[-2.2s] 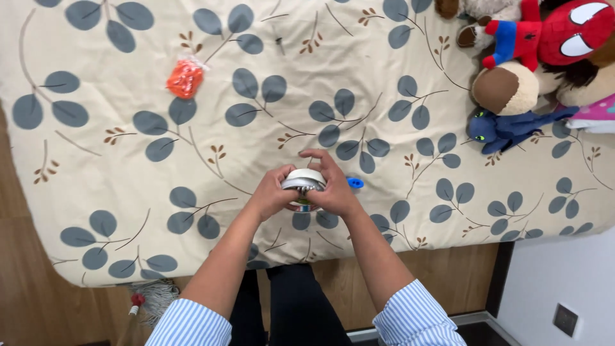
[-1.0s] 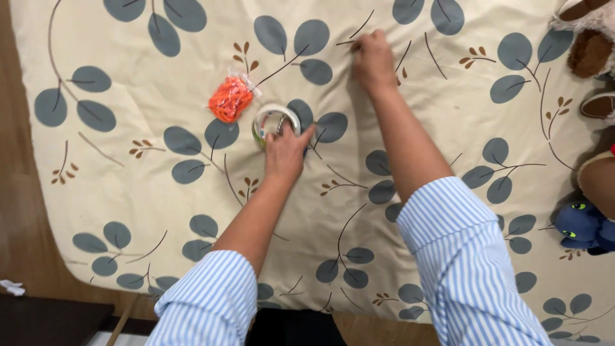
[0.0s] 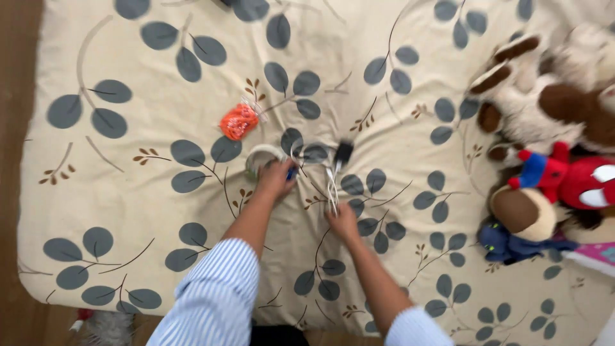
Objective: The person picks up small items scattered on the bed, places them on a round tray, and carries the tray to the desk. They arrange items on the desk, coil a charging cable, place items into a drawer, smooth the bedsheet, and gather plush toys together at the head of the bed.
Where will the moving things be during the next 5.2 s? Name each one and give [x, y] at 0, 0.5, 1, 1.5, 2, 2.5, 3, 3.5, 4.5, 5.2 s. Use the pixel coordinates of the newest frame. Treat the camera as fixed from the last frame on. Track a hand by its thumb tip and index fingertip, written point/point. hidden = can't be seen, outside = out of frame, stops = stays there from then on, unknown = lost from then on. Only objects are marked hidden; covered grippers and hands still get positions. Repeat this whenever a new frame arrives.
white tape rolls: [263, 162] [87, 345] outside hidden hidden hidden hidden hidden hidden hidden
blue pencil sharpener: [291, 173] [144, 328] outside hidden hidden hidden hidden hidden hidden hidden
black charger with white cable: [339, 163] outside hidden hidden hidden hidden hidden hidden hidden hidden
left hand: [291, 184]/[295, 167] [157, 332]/[160, 332] outside unknown
right hand: [328, 211]/[334, 209] outside unknown

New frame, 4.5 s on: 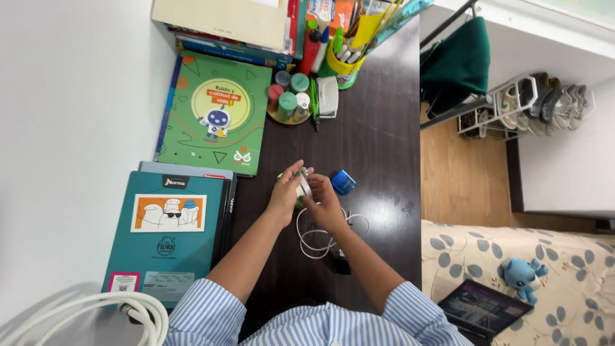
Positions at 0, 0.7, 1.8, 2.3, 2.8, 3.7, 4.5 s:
white tape rolls: [299, 187] [319, 160] [283, 135] stops
blue pencil sharpener: [343, 182] [343, 182] [343, 182] [343, 182] [342, 191] [284, 129] [278, 135]
black charger with white cable: [332, 245] [332, 245] [332, 245] [332, 245] [332, 245] [340, 236] [367, 240]
spiral hair tie: [304, 173] [287, 203] [273, 184] [286, 156] [285, 136] [283, 133] hidden
left hand: [299, 176]/[300, 161] [279, 177]/[282, 168] [268, 195]/[275, 186] [269, 167]/[271, 160] [281, 152]/[284, 153] [278, 125]/[284, 123] [345, 198]/[359, 198]
right hand: [303, 199]/[308, 176] [312, 174]/[314, 171] [282, 155]/[277, 149] [294, 151]/[288, 140] [338, 198]/[344, 178] [343, 249]/[364, 226] [389, 243]/[384, 240]

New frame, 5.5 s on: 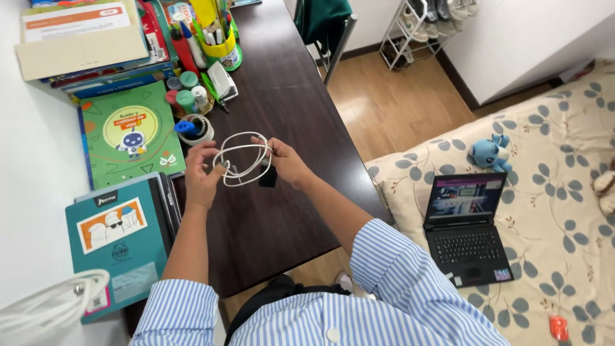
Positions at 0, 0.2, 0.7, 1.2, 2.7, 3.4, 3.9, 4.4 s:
black charger with white cable: [252, 165] [256, 165] [367, 220] outside outside outside outside outside
left hand: [225, 163]/[219, 153] [215, 156]/[217, 148] [336, 187]/[338, 179] outside outside outside outside outside
right hand: [258, 152]/[264, 155] [262, 148]/[271, 151] [405, 241]/[395, 236] outside outside outside outside outside

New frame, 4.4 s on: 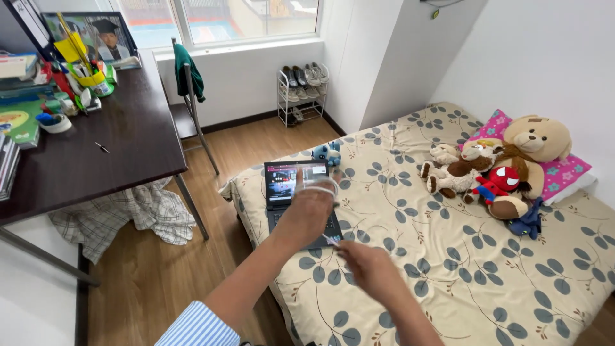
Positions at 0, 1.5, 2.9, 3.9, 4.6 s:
black charger with white cable: [320, 197] [323, 245] [341, 231] [325, 238] [240, 197]
left hand: [326, 205]/[337, 189] [327, 217]/[330, 215] [329, 227]/[344, 220] [330, 210]/[334, 213] [222, 169]/[230, 182]
right hand: [343, 254]/[337, 243] [348, 231]/[356, 231] [344, 236]/[346, 228] [335, 231]/[341, 223] [250, 218]/[248, 209]

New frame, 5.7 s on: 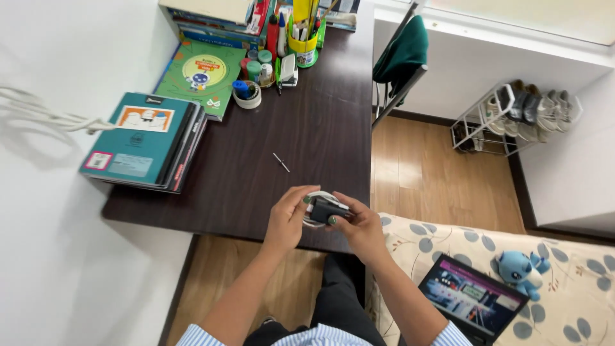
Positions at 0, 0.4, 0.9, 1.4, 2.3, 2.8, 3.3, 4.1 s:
black charger with white cable: [325, 210] [358, 106] [328, 40] hidden hidden hidden hidden hidden
small thin metal tool: [281, 162] [293, 128] [307, 89] [315, 57] hidden hidden hidden hidden
left hand: [304, 196]/[315, 185] [290, 170]/[278, 163] [305, 104]/[303, 100] [315, 75]/[315, 71] [307, 76]/[303, 70] [304, 141]/[289, 131] [209, 309]/[179, 317] outside
right hand: [330, 219]/[335, 193] [362, 109]/[365, 99] [329, 40]/[334, 36] [316, 38]/[313, 28] [312, 40]/[313, 39] [312, 115]/[313, 95] [212, 306]/[187, 297] outside

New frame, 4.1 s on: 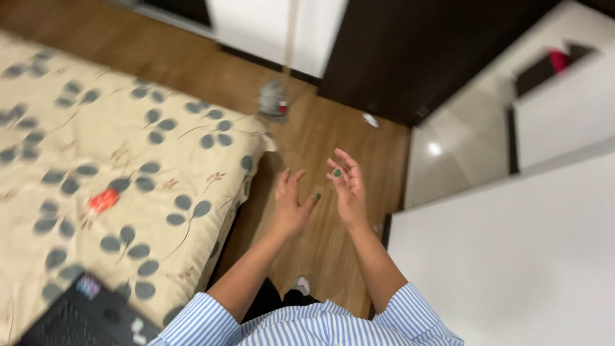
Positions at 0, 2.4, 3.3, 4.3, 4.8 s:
small bag of orange items: [103, 201] hidden outside outside outside
left hand: [316, 193]/[302, 170] [140, 166]/[134, 161] outside outside outside
right hand: [336, 168]/[340, 151] [276, 117]/[280, 121] outside outside outside

